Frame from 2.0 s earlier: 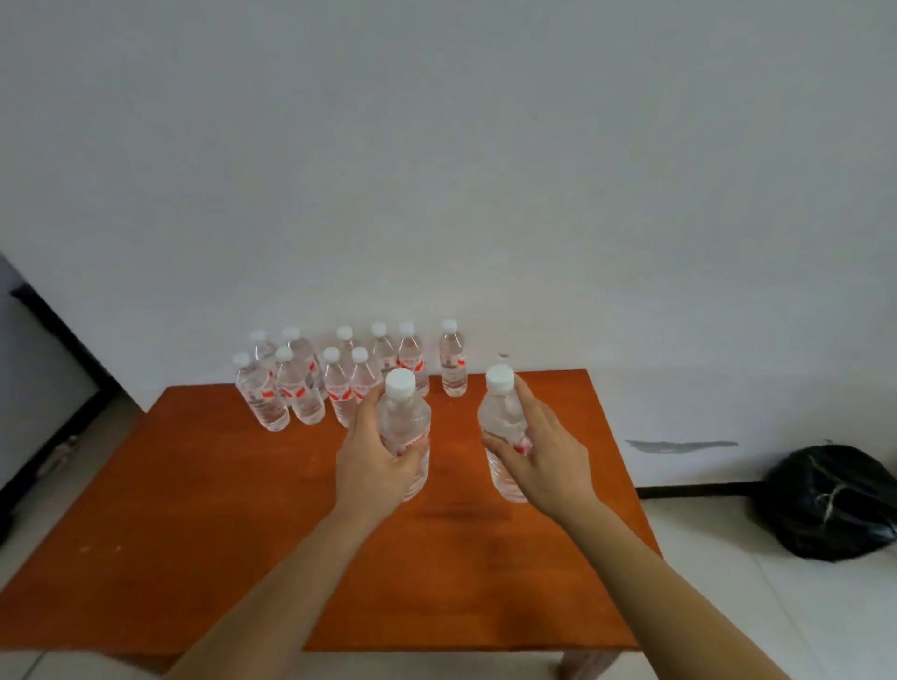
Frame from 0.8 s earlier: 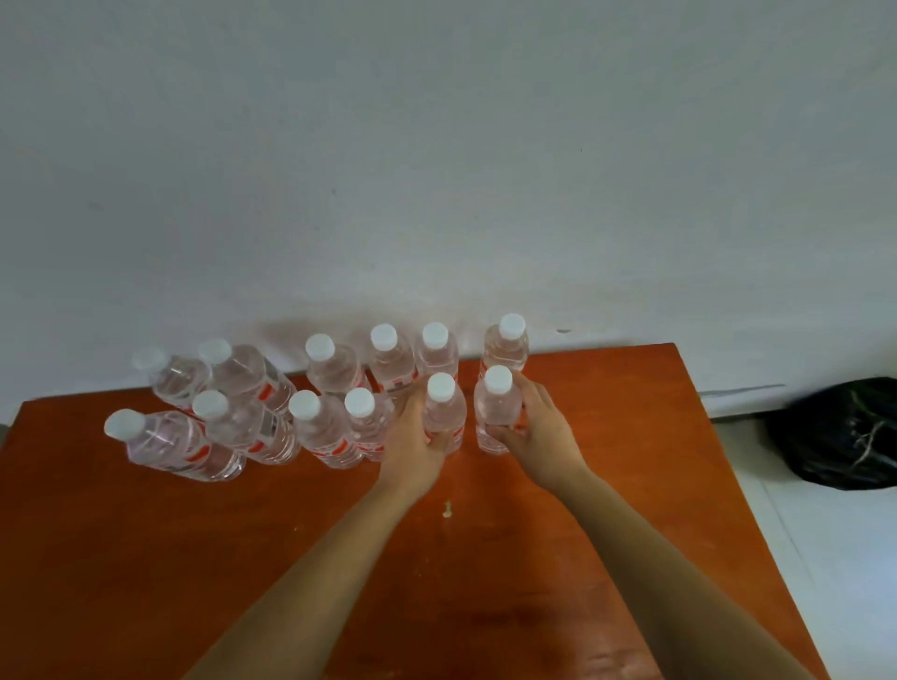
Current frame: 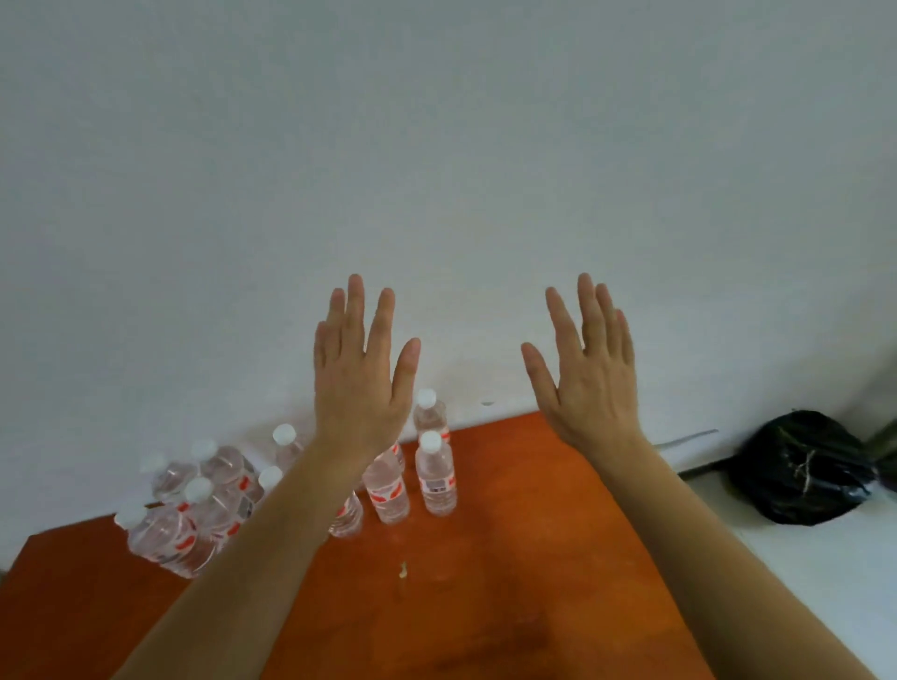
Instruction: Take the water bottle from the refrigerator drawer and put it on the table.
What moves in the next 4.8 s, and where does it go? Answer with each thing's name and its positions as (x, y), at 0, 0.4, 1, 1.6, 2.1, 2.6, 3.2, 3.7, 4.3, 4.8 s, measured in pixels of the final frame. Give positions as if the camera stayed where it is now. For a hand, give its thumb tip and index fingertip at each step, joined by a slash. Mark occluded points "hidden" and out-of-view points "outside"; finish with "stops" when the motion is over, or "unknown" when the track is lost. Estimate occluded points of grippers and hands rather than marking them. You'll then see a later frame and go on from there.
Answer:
left hand: (410, 342)/(384, 293) (818, 432)/(794, 328) unknown
right hand: (531, 346)/(557, 291) outside unknown

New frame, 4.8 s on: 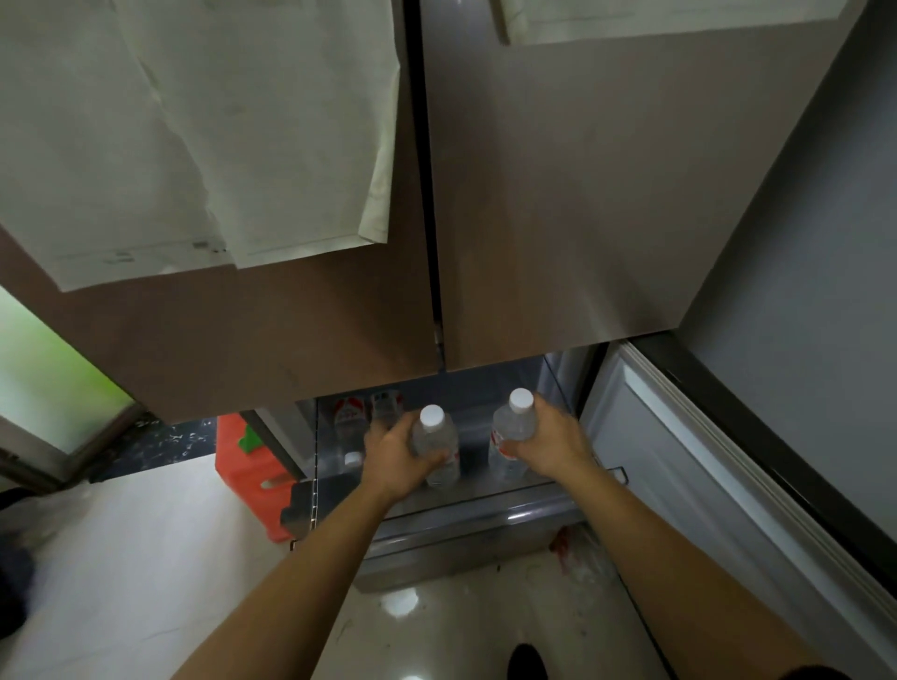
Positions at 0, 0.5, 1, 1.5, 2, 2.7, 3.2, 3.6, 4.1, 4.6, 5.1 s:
clear water bottle with white cap: (437, 446) (431, 435) (325, 463) outside hidden hidden hidden hidden hidden hidden hidden
clear water bottle with white cap: (513, 435) (510, 428) (434, 444) (105, 651) hidden hidden hidden hidden hidden hidden hidden
left hand: (447, 455)/(426, 412) (454, 456)/(422, 414) (349, 494)/(295, 441) outside unknown
right hand: (498, 442)/(519, 404) (494, 449)/(519, 412) (418, 481)/(445, 415) (71, 677)/(88, 541) unknown

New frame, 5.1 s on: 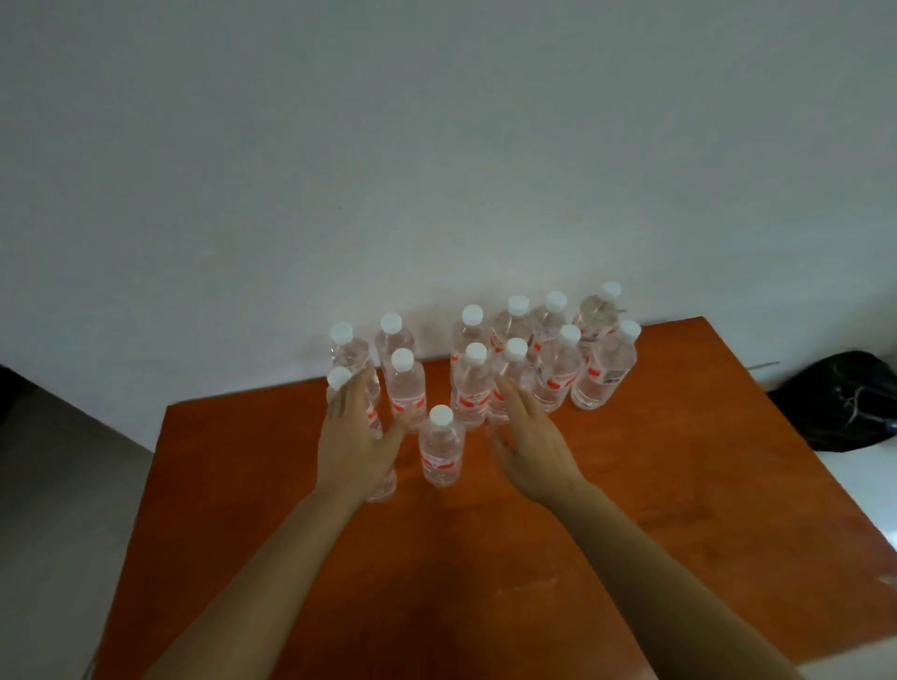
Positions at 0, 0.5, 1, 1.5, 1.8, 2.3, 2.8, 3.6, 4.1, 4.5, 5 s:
left hand: (416, 400)/(376, 364) outside unknown
right hand: (488, 423)/(497, 366) outside unknown

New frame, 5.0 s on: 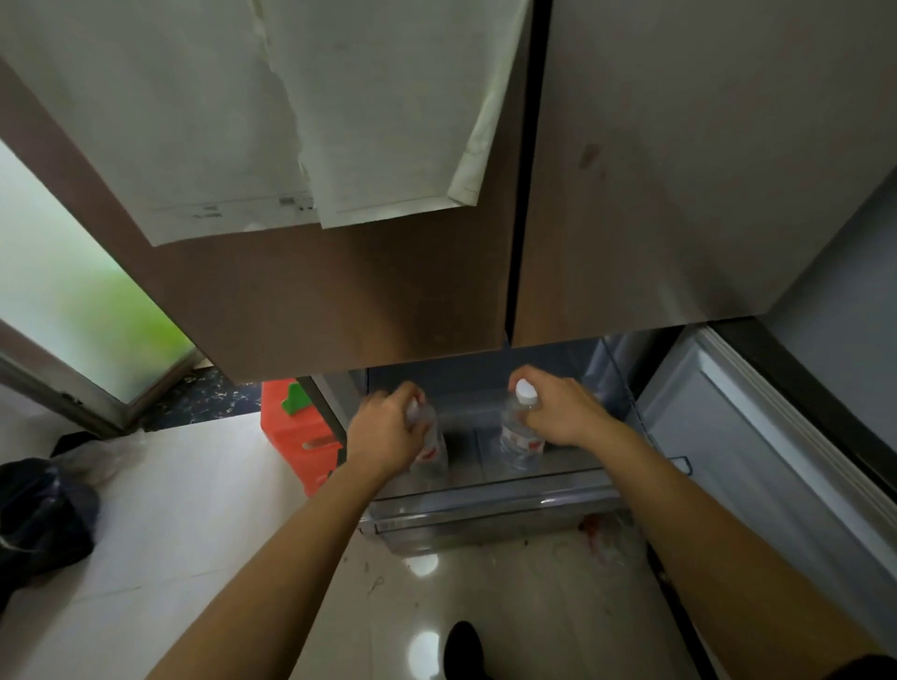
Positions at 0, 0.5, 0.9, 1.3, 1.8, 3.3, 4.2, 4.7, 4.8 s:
clear water bottle with white cap: (426, 439) (425, 431) (421, 431) (347, 453) hidden hidden hidden hidden hidden
clear water bottle with white cap: (523, 426) (524, 428) (513, 418) (455, 399) outside hidden hidden hidden hidden
left hand: (426, 418)/(417, 399) (451, 455)/(419, 412) (445, 444)/(407, 413) (393, 452)/(304, 417) unknown
right hand: (520, 410)/(510, 390) (503, 449)/(532, 399) (491, 429)/(518, 386) (445, 434)/(447, 361) outside unknown

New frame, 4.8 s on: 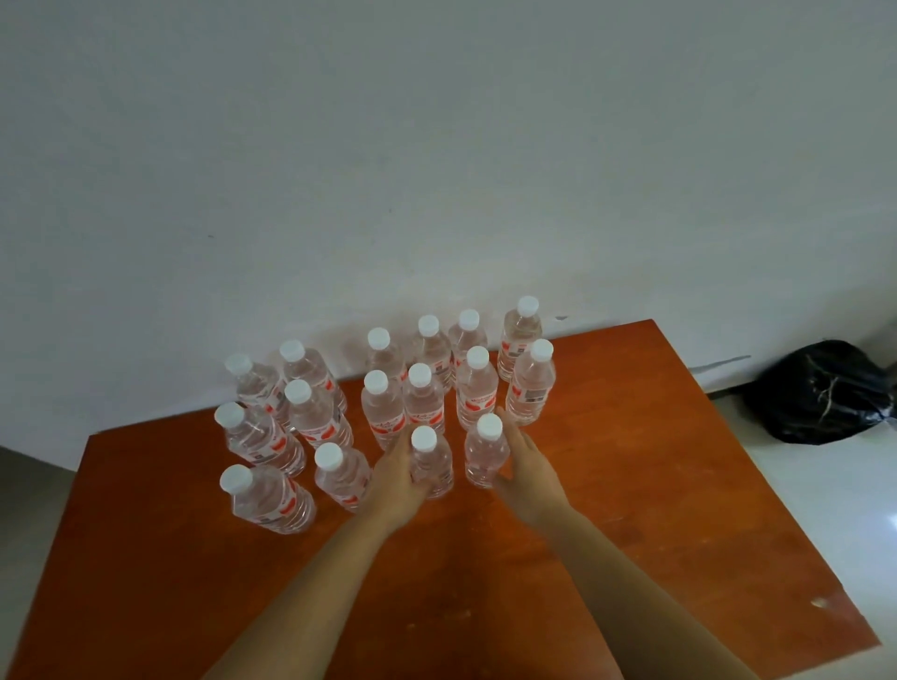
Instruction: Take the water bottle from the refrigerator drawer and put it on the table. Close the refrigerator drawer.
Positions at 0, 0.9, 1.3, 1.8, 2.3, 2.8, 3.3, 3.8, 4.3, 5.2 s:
clear water bottle with white cap: (430, 461) (525, 573) hidden hidden hidden hidden hidden hidden hidden hidden
clear water bottle with white cap: (486, 450) (592, 557) hidden hidden hidden hidden hidden hidden hidden hidden
left hand: (447, 471)/(426, 419) outside unknown
right hand: (490, 476)/(497, 407) outside unknown

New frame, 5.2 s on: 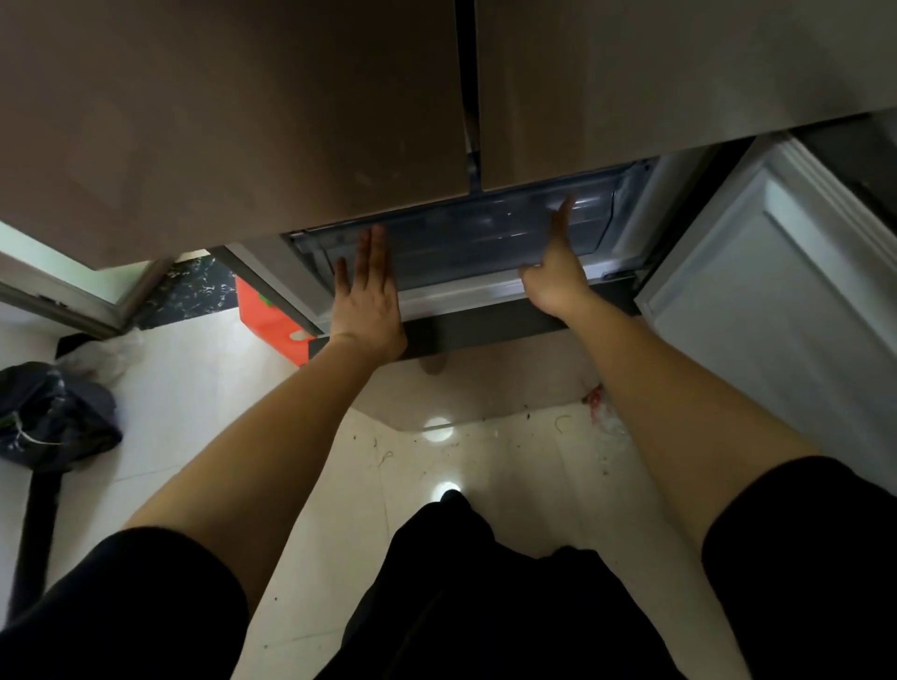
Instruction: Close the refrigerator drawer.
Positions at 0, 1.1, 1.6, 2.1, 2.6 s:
clear plastic refrigerator drawer: (469, 236) (441, 223) (441, 223) (441, 223) hidden
brown refrigerator door with white lining: (792, 301) outside (748, 537) (506, 419) (475, 312)
left hand: (402, 324)/(385, 242) outside (872, 604)/(819, 519) (400, 598)/(408, 486) (307, 403)/(276, 329)
right hand: (529, 267)/(571, 186) outside outside (508, 466)/(612, 421) (397, 335)/(476, 275)

